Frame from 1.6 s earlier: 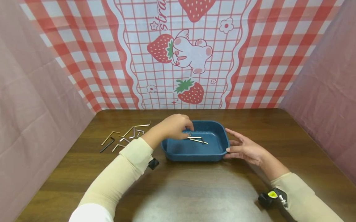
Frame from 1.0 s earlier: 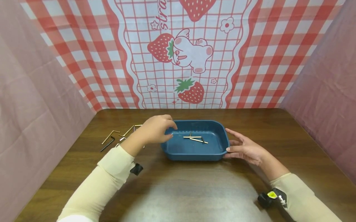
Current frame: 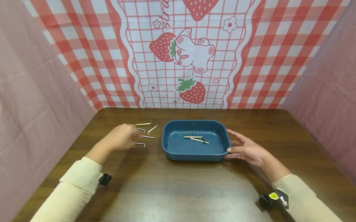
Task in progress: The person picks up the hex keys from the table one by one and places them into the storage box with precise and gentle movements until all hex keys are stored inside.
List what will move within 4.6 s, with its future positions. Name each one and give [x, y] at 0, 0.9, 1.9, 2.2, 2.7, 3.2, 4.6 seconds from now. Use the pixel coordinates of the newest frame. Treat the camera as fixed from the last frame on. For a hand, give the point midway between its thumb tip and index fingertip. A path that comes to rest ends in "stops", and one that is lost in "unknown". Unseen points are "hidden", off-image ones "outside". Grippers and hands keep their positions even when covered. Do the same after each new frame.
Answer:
gold hex key: [125, 145] [125, 145] [129, 146] [130, 147] [132, 145] [138, 138] [165, 128]
left hand: [141, 141] [130, 146] [128, 146] [129, 147] [131, 145] [137, 139] [160, 125]

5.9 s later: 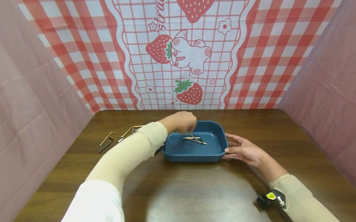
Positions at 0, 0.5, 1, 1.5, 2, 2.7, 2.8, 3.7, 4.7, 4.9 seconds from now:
left hand: [190, 131] [191, 134] [187, 133] [183, 131] [188, 133] [187, 133] [187, 133] [162, 129] [147, 141] [147, 143]

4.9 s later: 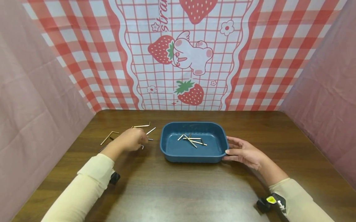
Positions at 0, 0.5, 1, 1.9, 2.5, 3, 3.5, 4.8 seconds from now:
small silver hex key: [142, 147] [142, 147] [142, 147] [142, 139] [146, 134] [155, 130] [168, 129] [193, 136]
left hand: [147, 143] [145, 145] [145, 146] [146, 140] [150, 134] [158, 131] [171, 130] [195, 135]

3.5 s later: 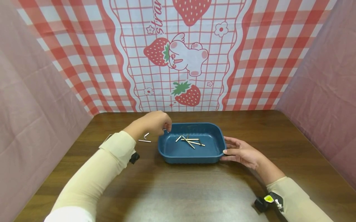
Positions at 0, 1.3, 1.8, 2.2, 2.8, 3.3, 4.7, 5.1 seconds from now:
small silver hex key: [166, 131] [191, 136] [198, 138] [199, 143] [195, 146] [191, 148] stops
left hand: [168, 131] [193, 136] [200, 137] [202, 141] [202, 142] [199, 138] [186, 134] [180, 134]

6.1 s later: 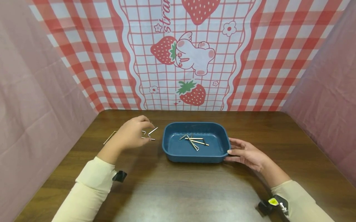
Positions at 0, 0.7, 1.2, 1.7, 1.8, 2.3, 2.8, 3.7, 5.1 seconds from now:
black hex key: [110, 145] [110, 145] [110, 145] [107, 148] [107, 147] [113, 142] [119, 137] [131, 128] [169, 129]
left hand: [156, 134] [134, 135] [125, 138] [121, 141] [120, 141] [119, 141] [122, 138] [136, 130] [174, 129]

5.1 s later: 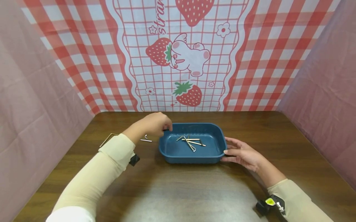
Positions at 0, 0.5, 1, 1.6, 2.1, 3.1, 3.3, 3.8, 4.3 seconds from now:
black hex key: [165, 130] [167, 131] [175, 135] [184, 139] [185, 141] [184, 148] stops
left hand: [170, 131] [177, 131] [187, 130] [195, 134] [192, 139] [193, 139] [193, 140] [190, 136] [186, 136]

